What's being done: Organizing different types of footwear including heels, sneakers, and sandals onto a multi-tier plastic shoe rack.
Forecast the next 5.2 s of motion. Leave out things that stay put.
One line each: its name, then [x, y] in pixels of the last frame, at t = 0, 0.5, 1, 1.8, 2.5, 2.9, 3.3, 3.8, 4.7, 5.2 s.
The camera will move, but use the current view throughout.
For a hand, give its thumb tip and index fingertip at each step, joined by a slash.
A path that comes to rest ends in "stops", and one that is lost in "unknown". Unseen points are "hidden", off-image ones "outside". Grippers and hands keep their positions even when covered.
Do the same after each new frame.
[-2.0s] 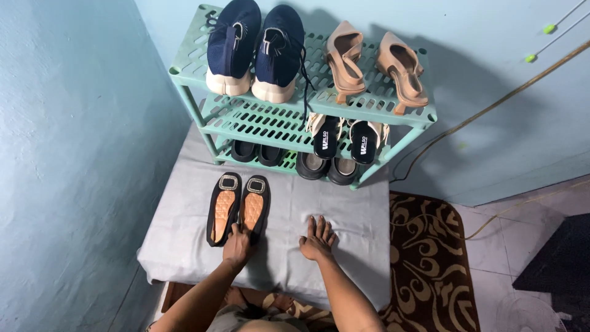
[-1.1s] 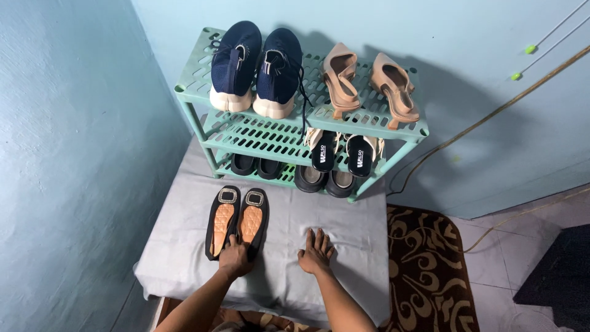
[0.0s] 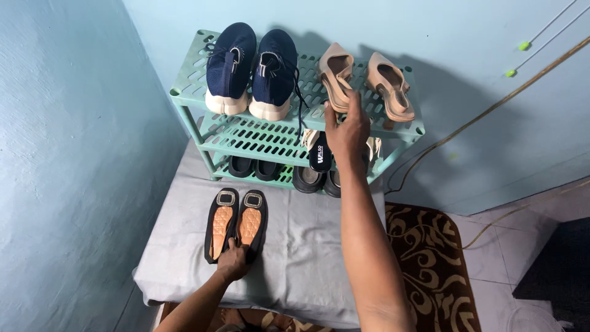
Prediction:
beige slingback heel: [336, 77] [337, 79] [336, 74] [293, 209] [289, 228] [289, 229] [290, 227] [290, 229] stops
right hand: [325, 105]/[342, 92] [327, 105]/[341, 95] [322, 96]/[343, 81] [281, 245]/[296, 234] [278, 260]/[291, 252] [275, 264]/[290, 254] [279, 255]/[290, 253] [281, 256]/[292, 252] [384, 114]/[431, 106] [386, 115]/[408, 105]

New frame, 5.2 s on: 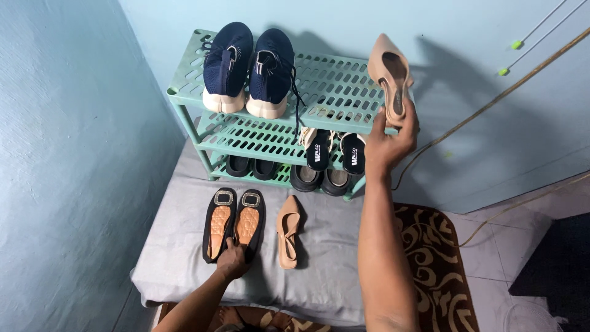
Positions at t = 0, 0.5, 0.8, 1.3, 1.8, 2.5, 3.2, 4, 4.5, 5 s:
beige slingback heel: [391, 77] [360, 159] [325, 207] [314, 229] [313, 229] [312, 223] stops
left hand: [245, 258]/[244, 249] [261, 255]/[248, 219] [262, 249]/[252, 213] [261, 242]/[251, 211] [257, 246]/[248, 217] [256, 246]/[247, 218] stops
right hand: [382, 109]/[403, 99] [347, 207]/[365, 214] [316, 244]/[326, 252] [304, 257]/[318, 259] [305, 256]/[315, 258] [285, 246]/[306, 223] [280, 255]/[290, 234] stops

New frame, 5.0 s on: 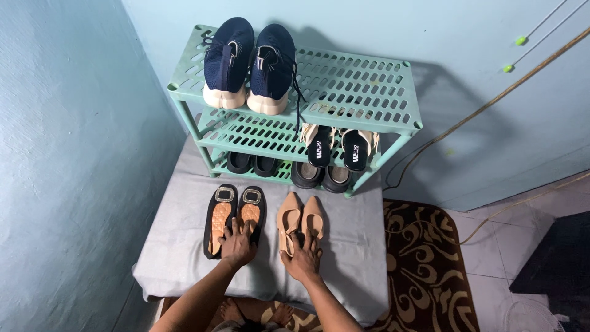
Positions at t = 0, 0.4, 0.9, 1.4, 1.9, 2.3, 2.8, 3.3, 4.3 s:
navy sneaker with white sole: [228, 64] [228, 64] [228, 64] [228, 64] [228, 60] [213, 58] [208, 147] [247, 174] [219, 210]
left hand: [253, 244]/[247, 219] [256, 241]/[248, 214] [254, 155]/[230, 130] [242, 103]/[210, 76] [244, 102]/[212, 74] [246, 119]/[211, 108] [257, 191]/[225, 186] [258, 222]/[238, 206] [227, 244]/[208, 231]
right hand: [282, 253]/[292, 231] [282, 253]/[292, 231] [282, 251]/[291, 231] [282, 251]/[291, 231] [283, 251]/[291, 229] [283, 251]/[291, 230] [277, 224]/[292, 209] [243, 225]/[247, 207] [262, 210]/[267, 204]

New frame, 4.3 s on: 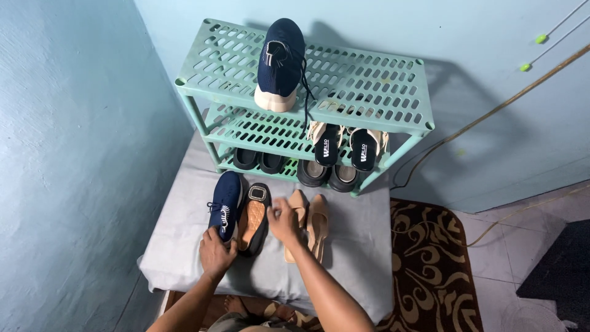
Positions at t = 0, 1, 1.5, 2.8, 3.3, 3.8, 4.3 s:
navy sneaker with loose laces: [280, 65] [281, 66] [281, 74] [277, 99] [280, 108] [260, 213] [255, 223]
right hand: [269, 209]/[273, 202] [254, 99]/[304, 93] [259, 102]/[296, 96] [298, 116]/[284, 108] [275, 148]/[286, 124] [264, 237]/[265, 222] [262, 240]/[267, 225]

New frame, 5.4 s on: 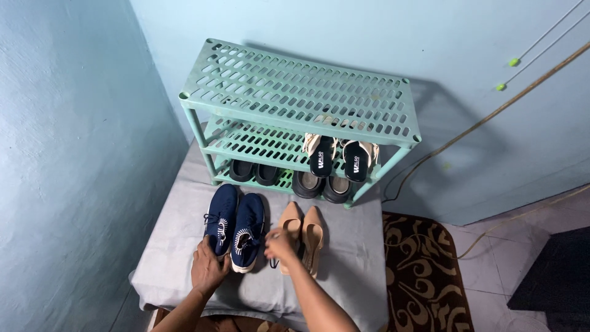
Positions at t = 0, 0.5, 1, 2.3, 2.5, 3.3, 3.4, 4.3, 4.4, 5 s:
white strappy sandal with black insole: [321, 154] [321, 154] [325, 152] [316, 203] [333, 221] [340, 246] stops
left hand: [227, 256]/[206, 235] [228, 255]/[208, 236] [229, 255]/[209, 235] [258, 248]/[256, 228] stops
right hand: [268, 240]/[267, 236] [325, 172]/[321, 172] [326, 163]/[323, 174] [314, 235]/[316, 221] [331, 253]/[334, 240] [344, 272]/[343, 265] [343, 271]/[346, 264] [347, 231]/[361, 227] [355, 196]/[355, 200] [357, 173]/[354, 176]

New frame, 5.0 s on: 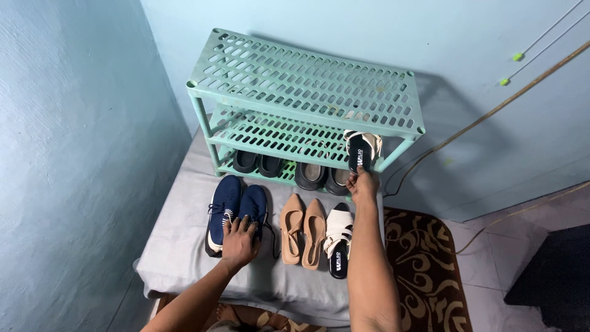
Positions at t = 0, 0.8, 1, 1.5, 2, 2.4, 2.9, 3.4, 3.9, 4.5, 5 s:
white strappy sandal with black insole: [362, 151] [345, 170] [341, 182] [371, 230] [377, 246] [369, 242] [370, 238] [369, 239] stops
left hand: [257, 239]/[255, 222] [258, 239]/[256, 221] [259, 239]/[256, 222] [260, 240]/[257, 221] [259, 238]/[256, 220] [259, 239]/[256, 220] [259, 239]/[257, 221] [259, 238]/[256, 221] [258, 239]/[256, 221] [264, 234]/[254, 218] [244, 173]/[226, 165]
right hand: [359, 165]/[355, 169] [347, 195]/[350, 188] [339, 215]/[341, 206] [367, 260]/[371, 249] [373, 272]/[382, 263] [372, 272]/[377, 261] [370, 268]/[380, 259] [365, 265]/[383, 261] [345, 253]/[365, 241] [319, 225]/[325, 215] [290, 247]/[297, 225]

